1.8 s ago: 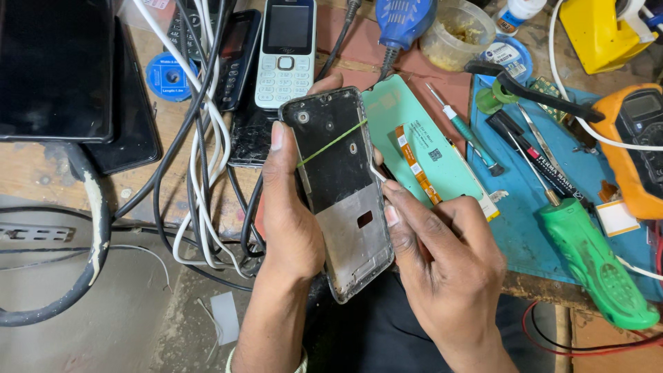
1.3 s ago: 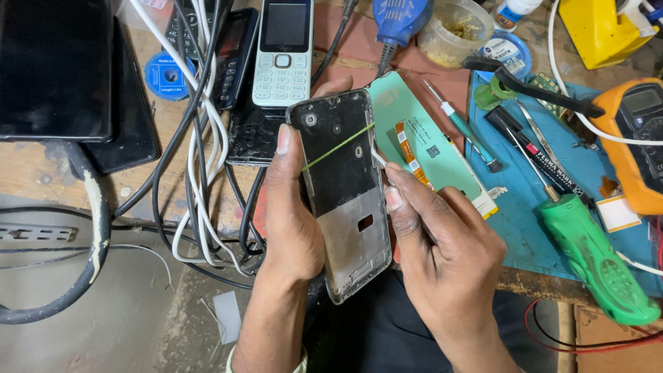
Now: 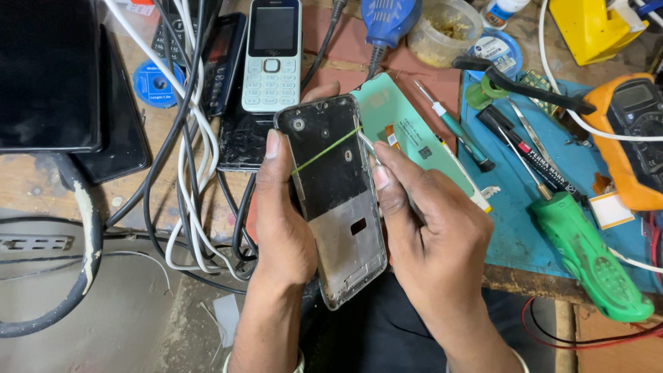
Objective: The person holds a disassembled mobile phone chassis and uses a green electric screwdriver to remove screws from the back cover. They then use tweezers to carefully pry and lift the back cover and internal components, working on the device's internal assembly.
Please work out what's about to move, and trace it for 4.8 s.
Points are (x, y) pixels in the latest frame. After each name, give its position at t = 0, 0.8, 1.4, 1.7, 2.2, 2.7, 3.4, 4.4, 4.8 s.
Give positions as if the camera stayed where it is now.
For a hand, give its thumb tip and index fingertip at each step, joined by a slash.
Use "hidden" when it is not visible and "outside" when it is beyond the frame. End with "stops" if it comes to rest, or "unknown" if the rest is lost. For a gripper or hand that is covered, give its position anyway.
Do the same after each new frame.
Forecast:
phone chassis with green rubber band: (334, 200) (333, 199) (331, 201) (330, 200) (326, 198) (322, 196) (324, 189) stops
curved metal tweezers: (404, 192) (406, 183) (405, 188) (428, 306) (470, 298) (490, 298) (512, 293) (450, 304) (449, 302)
left hand: (269, 136)/(328, 97) (273, 132)/(332, 91) (263, 141)/(319, 100) (261, 138)/(323, 94) (251, 129)/(320, 86) (239, 131)/(312, 80) (245, 132)/(305, 81) (244, 133)/(308, 80) (246, 131)/(310, 88)
right hand: (385, 181)/(390, 152) (396, 177)/(400, 149) (390, 187)/(396, 161) (416, 294)/(418, 265) (460, 306)/(482, 283) (504, 310)/(503, 288) (450, 283)/(450, 257) (413, 268)/(421, 247) (411, 268)/(418, 250)

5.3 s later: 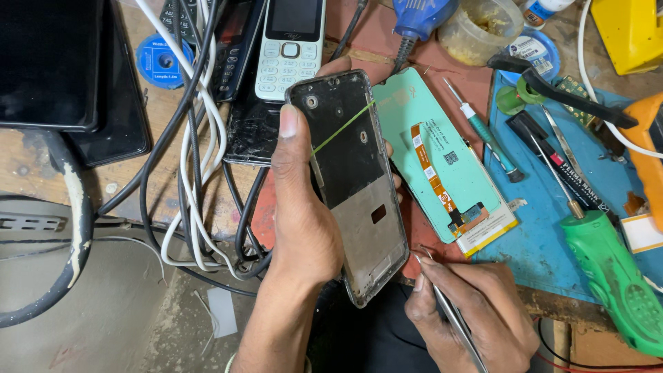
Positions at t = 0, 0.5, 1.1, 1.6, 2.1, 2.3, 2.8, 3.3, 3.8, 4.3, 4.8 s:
phone chassis with green rubber band: (349, 188) (350, 186) (347, 185) (346, 185) (346, 186) (350, 187) (351, 187) (343, 188) (330, 188) (332, 187) (345, 188)
curved metal tweezers: (454, 315) (454, 315) (444, 271) (441, 247) (447, 259) (464, 304) (469, 299) (540, 307) (528, 266) (535, 243) (535, 243)
black cleaning brush: (559, 95) (559, 95) (559, 95) (559, 95) (559, 95) (559, 95) (559, 95) (559, 95) (559, 95) (559, 95) (646, 92)
left hand: (278, 111)/(361, 106) (278, 112)/(370, 117) (273, 114)/(368, 116) (273, 120)/(343, 85) (273, 113)/(343, 70) (279, 120)/(347, 77) (281, 108)/(348, 78) (270, 119)/(334, 73) (255, 118)/(320, 73) (255, 116)/(322, 73) (277, 118)/(338, 74)
right hand: (424, 269)/(433, 256) (422, 270)/(433, 251) (413, 237)/(424, 214) (409, 222)/(421, 201) (414, 231)/(425, 208) (425, 256)/(434, 231) (424, 251)/(432, 224) (507, 266)/(537, 252) (499, 257)/(534, 230) (586, 191)/(603, 155) (623, 118)/(643, 80)

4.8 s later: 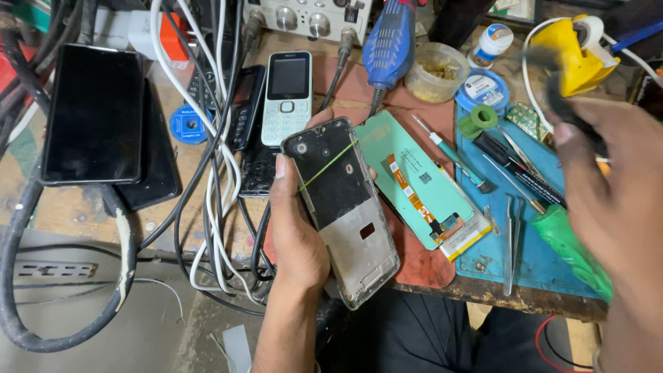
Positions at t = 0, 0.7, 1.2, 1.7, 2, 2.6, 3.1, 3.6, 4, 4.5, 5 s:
black cleaning brush: (568, 112) (427, 288) (414, 257) (387, 204) (420, 300) (408, 269) (409, 271) (417, 306) (398, 333) (417, 310) (383, 337)
left hand: (280, 159)/(327, 120) (290, 159)/(347, 131) (284, 156)/(332, 118) (285, 162)/(331, 124) (293, 162)/(339, 126) (287, 162)/(333, 124) (286, 164)/(332, 123) (279, 165)/(327, 124) (277, 163)/(329, 125) (278, 157)/(331, 121) (273, 160)/(324, 122)
right hand: (559, 132)/(569, 102) (427, 317)/(421, 282) (420, 297)/(415, 263) (407, 265)/(405, 224) (430, 318)/(421, 277) (428, 305)/(420, 268) (440, 326)/(430, 293) (430, 359)/(430, 325) (427, 361)/(426, 325) (423, 362)/(423, 329) outside/(414, 342)

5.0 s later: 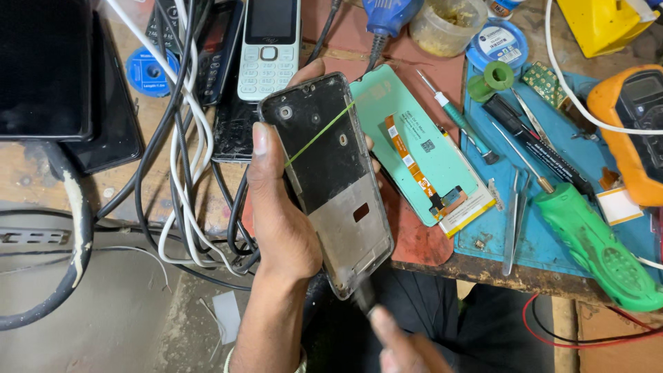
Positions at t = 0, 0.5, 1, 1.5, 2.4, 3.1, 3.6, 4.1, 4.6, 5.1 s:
phone chassis with green rubber band: (329, 184) (330, 187) (329, 185) (333, 185) (353, 221) (351, 222) (351, 221) (355, 223) (356, 229) (361, 237)
curved metal tweezers: (514, 221) (514, 221) (514, 223) (591, 271) (419, 214) (406, 218) (439, 278) (424, 207) (423, 245) (422, 263)
black cleaning brush: (371, 309) (638, 188) (595, 180) stops
left hand: (248, 116)/(313, 74) (248, 128)/(316, 76) (249, 125)/(311, 72) (255, 125)/(315, 75) (284, 136)/(355, 116) (285, 142)/(352, 118) (283, 140)/(349, 119) (290, 137)/(356, 119) (296, 140)/(362, 128) (319, 144)/(375, 139)
right hand: (399, 346)/(401, 313) (565, 252)/(572, 236) (523, 270)/(534, 264) (570, 280)/(582, 272) (413, 188)/(433, 179) (398, 200)/(414, 180) (423, 257)/(435, 233) (419, 197)/(432, 174) (416, 245)/(424, 216) (417, 250)/(424, 225)

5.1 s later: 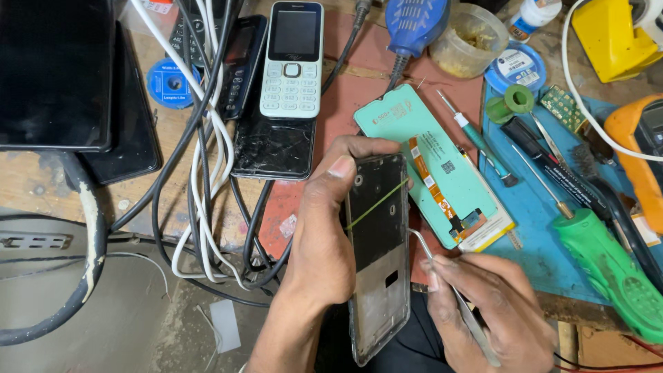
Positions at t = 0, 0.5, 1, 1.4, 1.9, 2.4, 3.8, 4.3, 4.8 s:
curved metal tweezers: (456, 296) (452, 316) (449, 320) (445, 294) (439, 262) (435, 251) (446, 246) (445, 280) (444, 334)
left hand: (339, 162)/(393, 158) (329, 162)/(388, 154) (328, 164)/(387, 157) (329, 163)/(385, 156) (322, 157)/(379, 149) (315, 158)/(375, 147) (325, 159)/(382, 153) stops
right hand: (432, 271)/(440, 246) (423, 287)/(435, 268) (425, 297)/(433, 282) (424, 270)/(434, 249) (420, 250)/(430, 229) (418, 239)/(431, 220) (427, 242)/(440, 221) (424, 272)/(436, 250) (424, 316)/(430, 308)

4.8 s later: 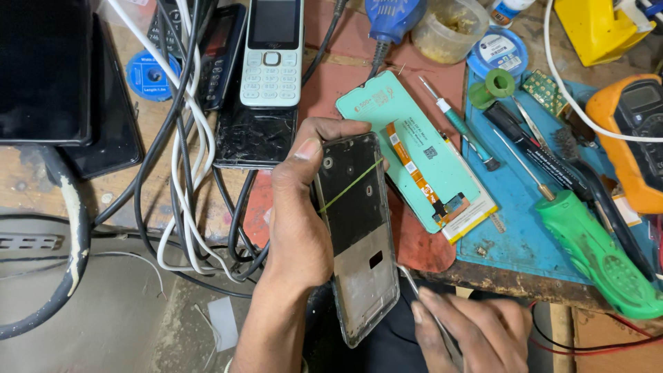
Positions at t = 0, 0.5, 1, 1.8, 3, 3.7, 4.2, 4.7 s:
phone chassis with green rubber band: (357, 238) (358, 236) (361, 235) (362, 233) (356, 231) (352, 236) (350, 235) (334, 235)
curved metal tweezers: (434, 319) (440, 337) (441, 331) (453, 233) hidden hidden hidden hidden
left hand: (306, 143)/(366, 138) (302, 143)/(363, 136) (302, 143)/(365, 131) (293, 150)/(379, 125) (286, 159)/(369, 129) (287, 160)/(365, 139) (282, 162)/(355, 142) (241, 146)/(341, 120)
right hand: (415, 303)/(420, 294) (422, 322)/(432, 306) (420, 316)/(425, 294) (416, 188)/(425, 176) (501, 177)/(517, 160) (495, 155)/(510, 146) (521, 115)/(536, 115) (565, 173)/(570, 174)

